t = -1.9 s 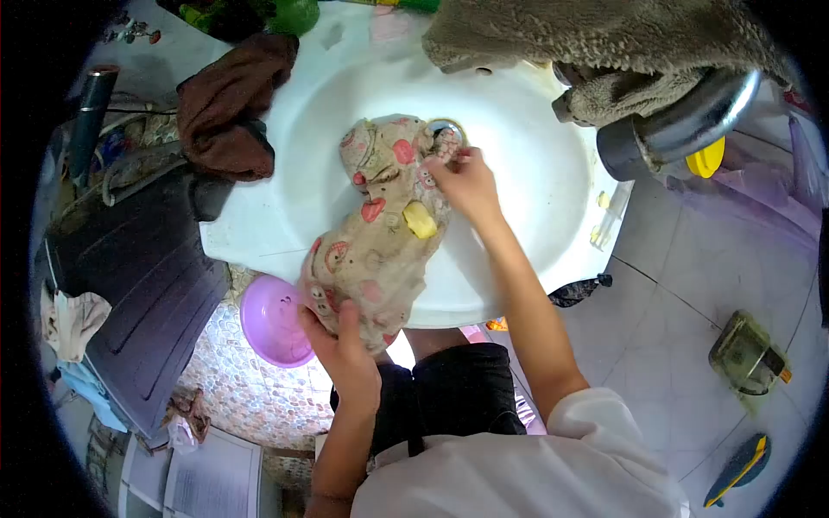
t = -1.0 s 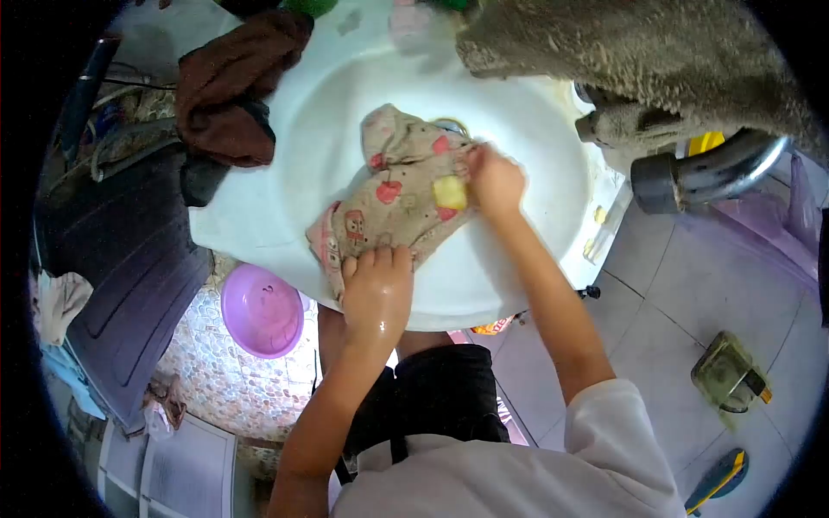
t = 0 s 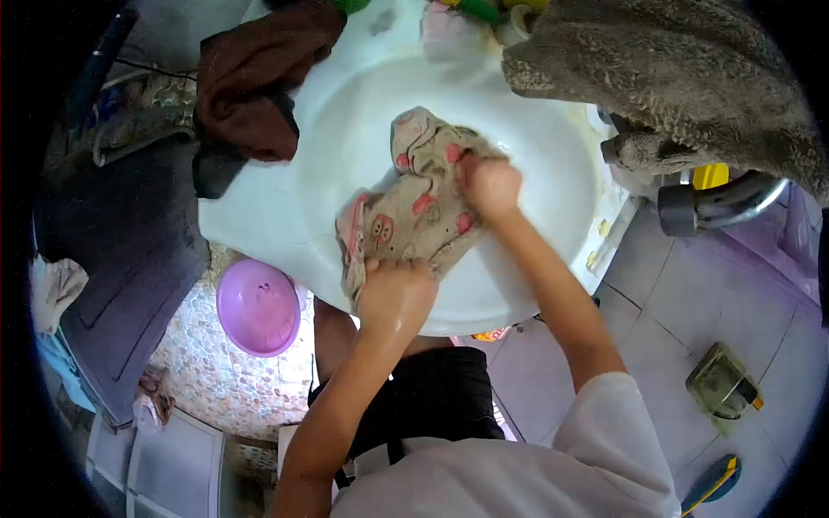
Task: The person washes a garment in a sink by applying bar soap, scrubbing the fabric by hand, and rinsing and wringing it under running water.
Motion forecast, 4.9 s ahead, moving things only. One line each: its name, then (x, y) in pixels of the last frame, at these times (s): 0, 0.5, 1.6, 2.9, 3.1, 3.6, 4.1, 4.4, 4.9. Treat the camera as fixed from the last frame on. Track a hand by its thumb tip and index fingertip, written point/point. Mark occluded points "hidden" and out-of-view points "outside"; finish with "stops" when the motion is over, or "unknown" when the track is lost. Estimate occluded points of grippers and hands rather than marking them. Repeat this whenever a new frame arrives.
beige garment with pink prints: (414, 207) (429, 199) (453, 229) (497, 271) (612, 325) (478, 181) (463, 188) (462, 186) (462, 178)
yellow bar of soap: hidden hidden (472, 271) hidden hidden hidden hidden hidden (445, 221)
left hand: (426, 277)/(413, 278) (438, 294)/(426, 279) (403, 325)/(392, 309) (376, 358)/(384, 337) (438, 435)/(422, 445) (448, 279)/(466, 256) (356, 255)/(379, 235) (389, 247)/(403, 220) (387, 246)/(388, 229)
right hand: (463, 167)/(474, 178) (465, 194)/(466, 173) (475, 250)/(468, 238) (567, 314)/(576, 292) (649, 356)/(667, 343) (539, 238)/(540, 224) (517, 225)/(523, 218) (515, 248)/(522, 241) (449, 229)/(457, 202)

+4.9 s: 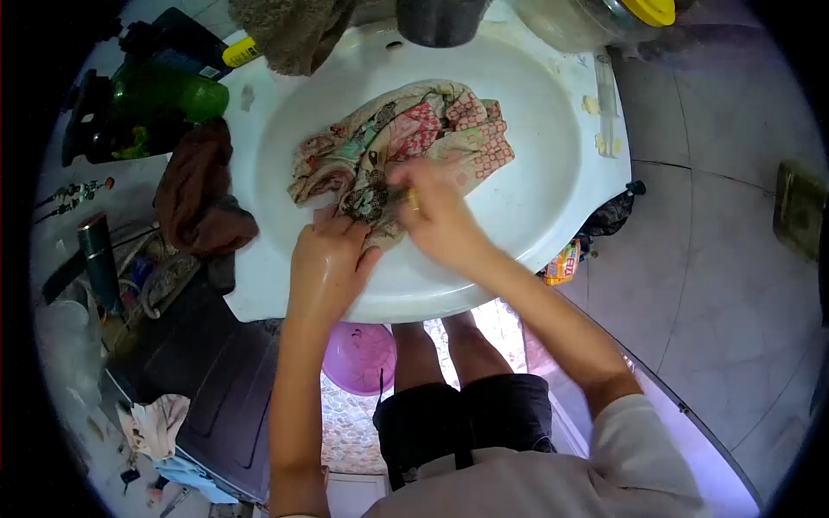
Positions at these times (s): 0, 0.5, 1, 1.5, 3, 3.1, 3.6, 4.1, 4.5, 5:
beige garment with pink prints: (392, 155) (390, 167) (396, 156) (397, 156) (419, 190) (419, 192) (417, 198) (408, 185) (402, 192) (413, 183)
yellow bar of soap: (413, 198) (421, 156) hidden hidden hidden hidden hidden hidden hidden hidden
left hand: (369, 251)/(361, 237) (365, 259)/(359, 254) (357, 228)/(346, 236) (359, 217)/(347, 228) (468, 319)/(455, 317) (462, 314)/(448, 311) (456, 311)/(445, 311) (458, 308)/(447, 309) stops
right hand: (410, 205)/(398, 178) (437, 167)/(427, 141) (399, 218)/(382, 204) (406, 180)/(420, 183) (422, 154)/(425, 148) (425, 137)/(433, 134) (368, 182)/(370, 175) (337, 206)/(344, 201) (323, 170)/(338, 172) (367, 233)/(373, 230)

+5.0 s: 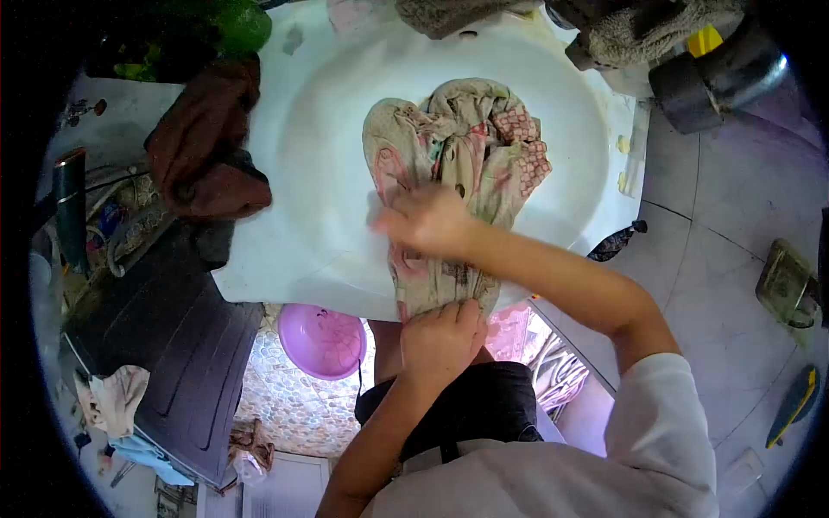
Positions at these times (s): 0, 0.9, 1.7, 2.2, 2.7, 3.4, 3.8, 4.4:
beige garment with pink prints: (449, 181) (446, 205) (445, 202) (449, 202) (450, 202) (446, 198) (445, 197) (439, 202)
yellow bar of soap: hidden (426, 186) (427, 190) (428, 192) (419, 156) (399, 145) (400, 150) (426, 187)
right hand: (387, 224)/(394, 221) (451, 194)/(432, 178) (428, 174)/(438, 132) (435, 192)/(431, 176) (439, 169)/(448, 156) (396, 158)/(414, 142) (397, 166)/(416, 140) (412, 164)/(422, 160)

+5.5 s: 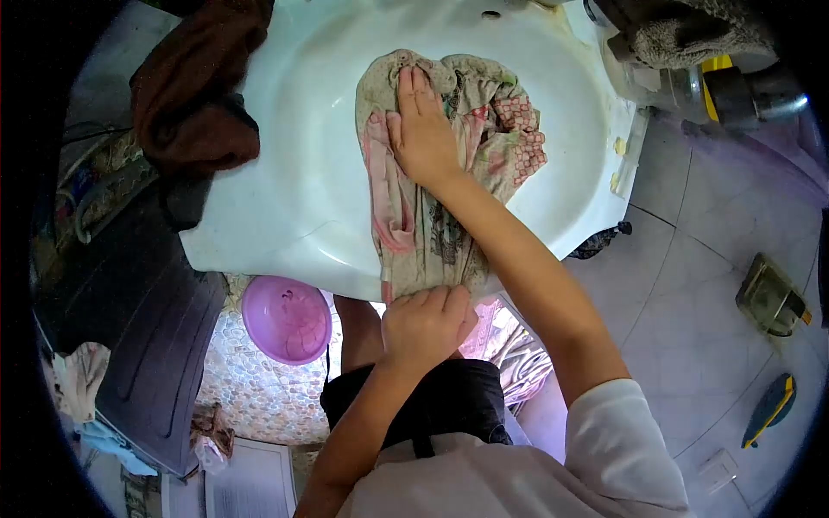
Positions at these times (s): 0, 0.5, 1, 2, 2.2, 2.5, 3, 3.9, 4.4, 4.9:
beige garment with pink prints: (438, 171) (439, 176) (442, 184) (464, 175) (462, 159) (441, 154) (538, 188) (530, 178) (558, 182) (595, 226)
yellow bar of soap: hidden (405, 124) (416, 136) (515, 148) (589, 179) (578, 189) (558, 206) (559, 209) (587, 218) (642, 239)
left hand: (462, 305)/(450, 311) (463, 305)/(452, 308) (463, 312)/(451, 312) (477, 302)/(470, 295) (541, 197)/(522, 180) (530, 143)/(516, 139) (582, 213)/(580, 190) (561, 217)/(552, 216) (503, 150)/(529, 139) (372, 244)/(329, 81)
right hand: (390, 116)/(408, 73) (420, 136)/(413, 101) (423, 142)/(429, 132) (510, 169)/(499, 115) (586, 182)/(593, 169) (610, 175)/(603, 186) (564, 212)/(554, 193) (566, 200)/(559, 203) (618, 195)/(606, 185) (671, 211)/(669, 206)

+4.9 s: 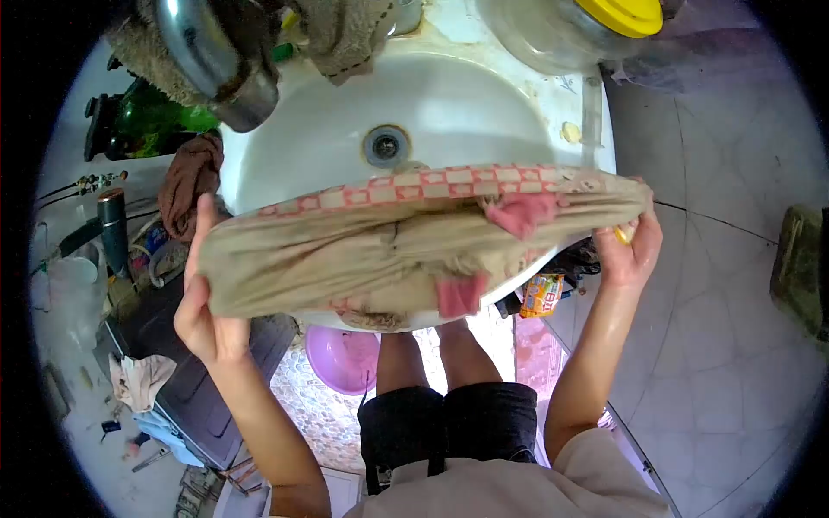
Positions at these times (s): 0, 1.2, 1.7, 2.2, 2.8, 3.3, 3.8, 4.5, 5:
beige garment with pink prints: (414, 240) (393, 182) (401, 206) (415, 192) (409, 183) (403, 191) (372, 232) (318, 238) (350, 207)
yellow bar of soap: (622, 236) hidden hidden hidden (563, 209) (570, 215) stops
left hand: (195, 277)/(210, 204) (319, 175)/(343, 159) (329, 219)/(343, 215) (353, 202)/(360, 212) (402, 237)/(361, 199) (396, 246)/(370, 218) (334, 260)/(322, 234) (379, 192)/(366, 160) (363, 170)/(362, 168)
right hand: (647, 188)/(638, 182) (359, 185)/(347, 166) (364, 217)/(355, 202) (386, 216)/(379, 204) (590, 210)/(609, 201) (526, 243)/(521, 226) (393, 146)/(410, 121) (383, 176)/(387, 182) (402, 178)/(392, 168)

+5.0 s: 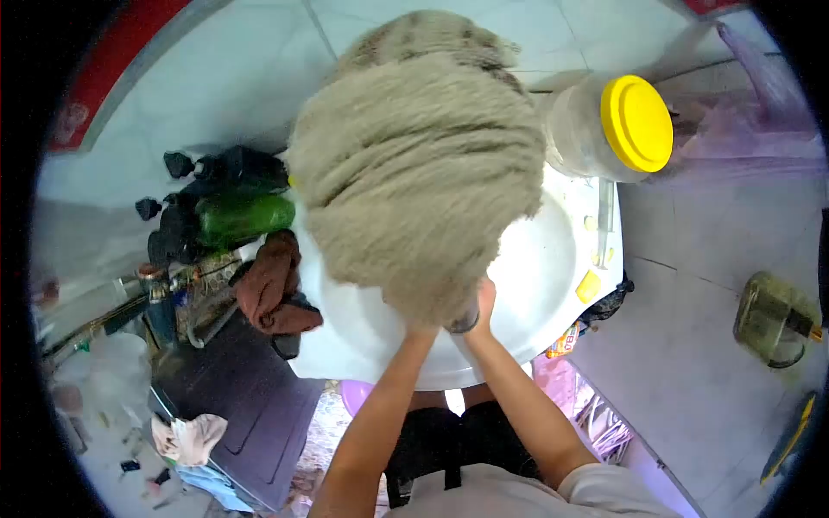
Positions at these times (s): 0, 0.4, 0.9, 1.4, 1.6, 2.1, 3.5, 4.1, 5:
beige garment with pink prints: (421, 297) (438, 275) (438, 268) (459, 247) (442, 274) (474, 263) (437, 315) (478, 325) (471, 280)
left hand: (431, 268)/(427, 263) (428, 253)/(426, 250) (423, 276)/(415, 270) (426, 255)/(417, 238) (416, 281)/(416, 271) (374, 294)/(372, 297) (454, 374)/(450, 348) (424, 287)/(464, 261) (420, 319)/(412, 297)
right hand: (463, 273)/(453, 264) (460, 264)/(461, 248) (449, 275)/(455, 261) (479, 241)/(491, 236) (464, 232)/(467, 236) (535, 233)/(545, 229) (467, 371)/(462, 335) (548, 403)/(563, 402) (485, 284)/(492, 258)

